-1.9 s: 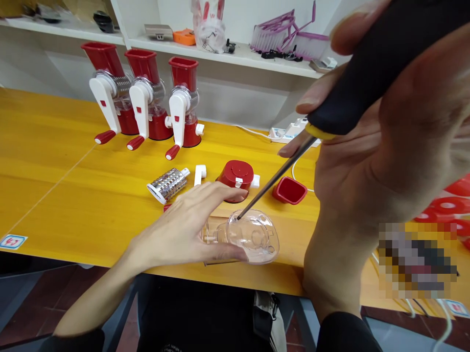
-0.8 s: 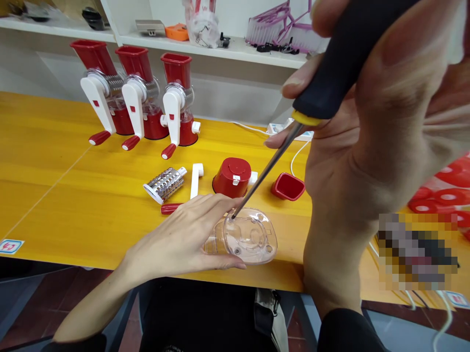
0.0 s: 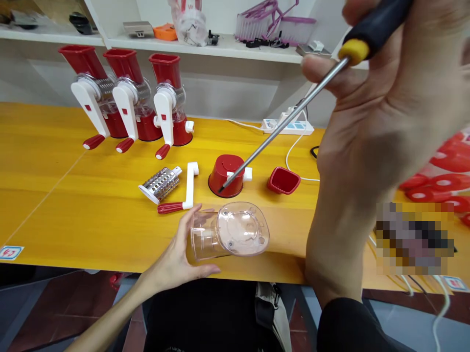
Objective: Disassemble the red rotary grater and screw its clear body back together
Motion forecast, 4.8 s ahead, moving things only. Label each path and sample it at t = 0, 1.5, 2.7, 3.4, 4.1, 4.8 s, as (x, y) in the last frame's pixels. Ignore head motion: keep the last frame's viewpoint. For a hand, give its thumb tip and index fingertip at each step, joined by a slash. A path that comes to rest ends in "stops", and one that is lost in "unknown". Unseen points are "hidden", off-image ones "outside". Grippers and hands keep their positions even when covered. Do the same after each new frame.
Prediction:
black and yellow screwdriver: (352, 53) (335, 204) (348, 205) (417, 218) (406, 213) (334, 200)
clear plastic grater body: (229, 232) (217, 214) (218, 206) (218, 206) (218, 206) (226, 198)
left hand: (219, 266)/(200, 205) (225, 226)/(222, 185) (247, 279)/(234, 235) (291, 202)/(287, 201) (258, 264)/(263, 250) (234, 217)/(247, 169)

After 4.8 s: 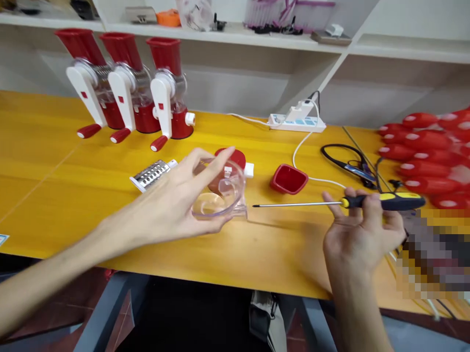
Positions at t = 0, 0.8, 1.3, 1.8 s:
black and yellow screwdriver: (345, 202) (306, 209) (305, 210) (327, 211)
clear plastic grater body: (217, 194) (248, 198) (265, 209) (229, 197)
left hand: (224, 215)/(241, 160) (303, 227)/(280, 213) (303, 231)/(274, 204) (236, 220)/(232, 161)
right hand: (381, 195)/(378, 191) (334, 202)/(333, 201) (333, 202)/(331, 201) (362, 204)/(353, 203)

